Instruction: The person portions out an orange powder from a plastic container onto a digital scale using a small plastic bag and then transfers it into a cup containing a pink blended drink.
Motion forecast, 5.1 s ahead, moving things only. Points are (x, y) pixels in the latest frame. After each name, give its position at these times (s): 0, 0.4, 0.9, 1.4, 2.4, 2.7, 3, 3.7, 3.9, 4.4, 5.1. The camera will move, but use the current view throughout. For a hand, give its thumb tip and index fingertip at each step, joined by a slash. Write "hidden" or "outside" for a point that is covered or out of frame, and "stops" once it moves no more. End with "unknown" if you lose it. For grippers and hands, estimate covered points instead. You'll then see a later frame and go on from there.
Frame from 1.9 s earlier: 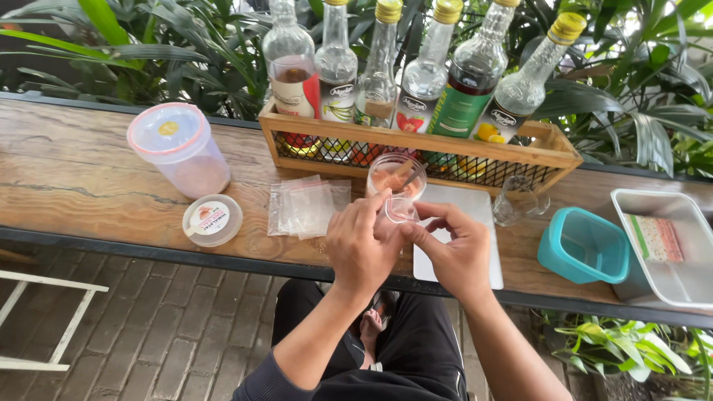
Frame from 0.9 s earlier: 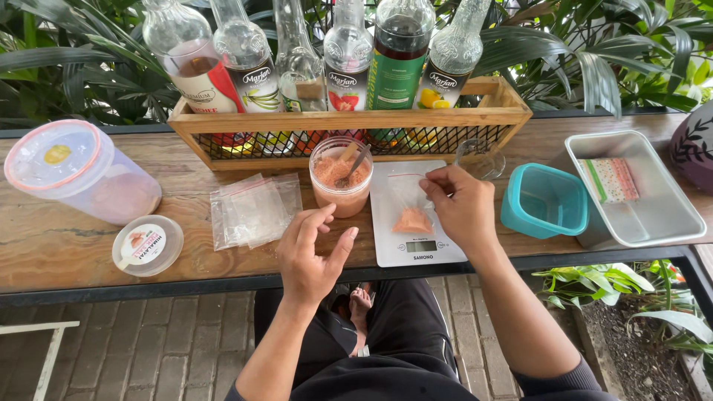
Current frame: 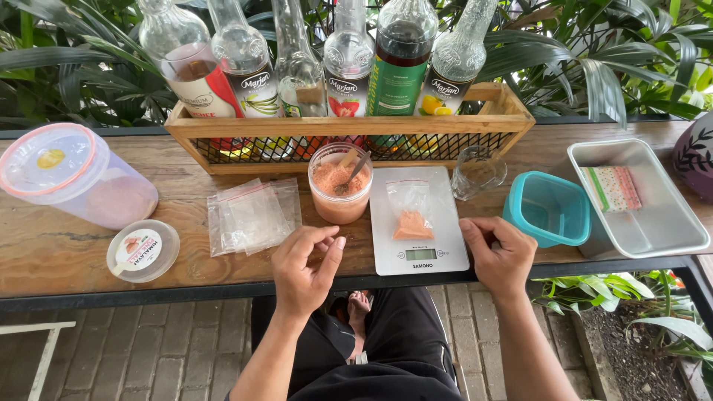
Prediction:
small zip bag of orange powder: (410, 211) (410, 211) (410, 211) (410, 211) (410, 211) (387, 233) (373, 240) (369, 247) (370, 248) (371, 251) (370, 255)
left hand: (344, 239)/(340, 231) (349, 239)/(347, 235) (348, 238)/(346, 236) (349, 239)/(347, 237) (348, 237)/(348, 234) (374, 240)/(354, 208) (372, 244)/(365, 225) (368, 238)/(359, 236) (367, 243)/(358, 244) (363, 246)/(355, 252) (355, 249)/(352, 254)
right hand: (462, 220)/(465, 226) (465, 216)/(466, 225) (464, 217)/(465, 225) (465, 207)/(467, 198) (427, 194)/(414, 187) (404, 229)/(397, 234) (397, 234)/(391, 237) (370, 235)/(374, 239) (374, 239)/(378, 249) (390, 235)/(400, 244) (394, 246)/(397, 247)

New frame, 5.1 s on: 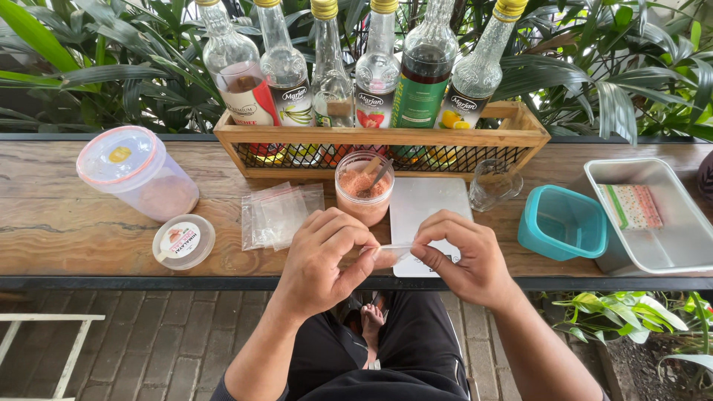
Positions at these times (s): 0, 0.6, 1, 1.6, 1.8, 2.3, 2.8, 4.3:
small zip bag of orange powder: (390, 255) (399, 258) (469, 242) (581, 210) (566, 217) (558, 232) (559, 238) (559, 238)
left hand: (377, 246)/(374, 251) (389, 249)/(386, 252) (375, 246)/(371, 245) (363, 247)/(360, 249) (361, 246)/(358, 247) (361, 246)/(358, 248) (361, 246)/(359, 246) (283, 223)/(255, 200)
right hand: (412, 247)/(415, 248) (411, 248)/(411, 249) (494, 233)/(498, 237) (604, 199)/(608, 200) (588, 207)/(589, 206) (589, 243)/(579, 244) (580, 249)/(587, 249) (299, 271)/(303, 265)

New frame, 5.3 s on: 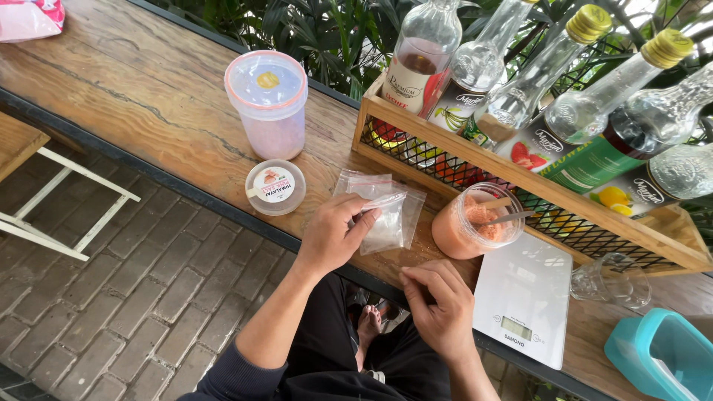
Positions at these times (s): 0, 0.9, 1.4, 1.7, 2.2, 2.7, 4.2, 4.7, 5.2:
small clear zip bag: (380, 215) (427, 260) (425, 258) (426, 266) (438, 251) (443, 260) (431, 224) stops
metal spoon: (501, 219) (501, 219) (501, 219) (501, 219) (501, 219) (501, 219) (502, 213) (520, 209) (502, 216)
left hand: (377, 210)/(372, 214) (427, 250)/(433, 247) (433, 255)/(420, 247) (437, 269)/(429, 256) (450, 254)/(452, 227) (454, 274)/(453, 232) (443, 239)/(437, 193) (441, 244)/(437, 199) (447, 240)/(445, 198)
right hand: (404, 274)/(404, 273) (444, 257)/(446, 259) (442, 274)/(467, 237) (440, 278)/(440, 265) (440, 252)/(444, 248) (443, 284)/(448, 269) (502, 214)/(514, 210) (540, 205)/(544, 204) (520, 207)/(519, 208)

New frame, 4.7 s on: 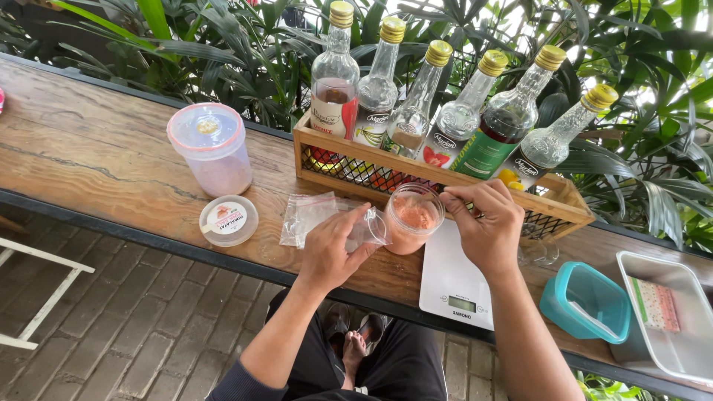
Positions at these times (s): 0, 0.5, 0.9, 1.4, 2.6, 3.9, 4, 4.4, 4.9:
small clear zip bag: (367, 231) (370, 229) (375, 225) (385, 222) (378, 221) (380, 221) (381, 221) (379, 219) (386, 220)
left hand: (378, 242)/(367, 205) (381, 238)/(373, 203) (386, 235)/(378, 200) (399, 233)/(387, 199) (390, 228)/(383, 194) (391, 226)/(383, 195) (394, 226)/(383, 194) (392, 224)/(381, 194) (399, 230)/(390, 195)
right hand: (444, 194)/(445, 192) (438, 201)/(438, 201) (468, 191)/(467, 188) (458, 187)/(458, 186) (445, 198)/(443, 199) (451, 192)/(454, 191) (432, 199)/(436, 201) (452, 193)/(450, 193) (473, 177)/(472, 175)

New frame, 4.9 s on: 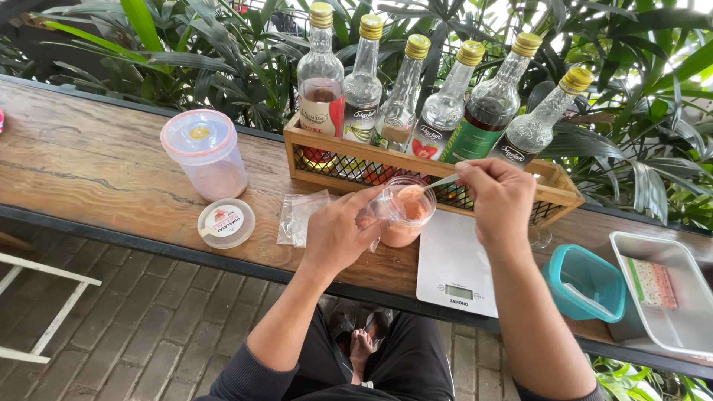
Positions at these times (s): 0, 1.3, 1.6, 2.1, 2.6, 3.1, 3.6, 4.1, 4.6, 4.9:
small clear zip bag: (378, 213) (372, 213) (379, 211) (384, 211) (380, 212) (386, 214) (396, 228) (460, 256) (462, 252) (464, 249)
metal spoon: (433, 185) (426, 200) (440, 186) (403, 211) (436, 185) (418, 206) stops
left hand: (390, 222)/(380, 189) (382, 224)/(373, 187) (387, 224)/(377, 189) (389, 218)/(386, 184) (386, 222)/(377, 186) (394, 224)/(384, 187) (412, 240)/(387, 210) (455, 255)/(449, 250) (449, 249)/(449, 233) (445, 250)/(448, 227)
right hand: (459, 166)/(459, 165) (444, 185)/(443, 186) (470, 169)/(469, 168) (408, 212)/(406, 206) (464, 169)/(462, 171) (413, 195)/(424, 189) (407, 238)/(415, 230) (480, 249)/(487, 248) (481, 238)/(490, 232) (485, 255)/(487, 243)

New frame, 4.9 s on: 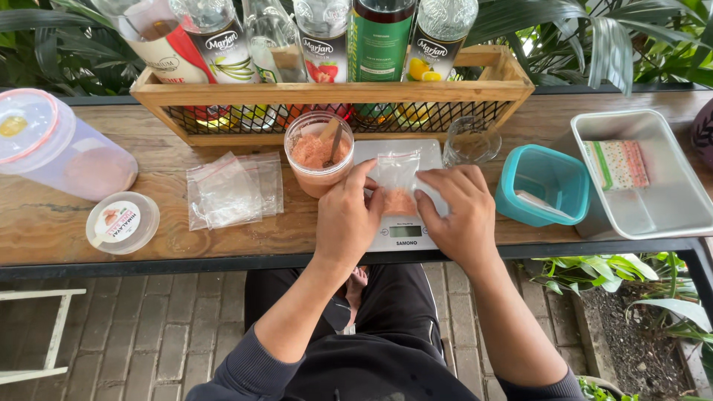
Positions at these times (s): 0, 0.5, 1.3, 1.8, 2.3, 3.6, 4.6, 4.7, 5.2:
small clear zip bag: (396, 185) (392, 182) (392, 185) (392, 185) (392, 185) (396, 186) (368, 175) (372, 167) (363, 166)
left hand: (378, 189)/(374, 162) (381, 193)/(382, 185) (355, 214)/(356, 211) (353, 215)/(351, 216) (351, 216)/(350, 216) (349, 221)/(347, 218) (369, 161)/(364, 151) (369, 161)/(363, 152) (367, 153)/(358, 147)
right hand: (419, 186)/(417, 172) (421, 208)/(408, 195) (443, 206)/(441, 203) (444, 204)/(441, 204) (443, 203)/(439, 203) (390, 166)/(385, 160) (367, 159)/(360, 149) (369, 158)/(361, 148) (373, 151)/(376, 153)

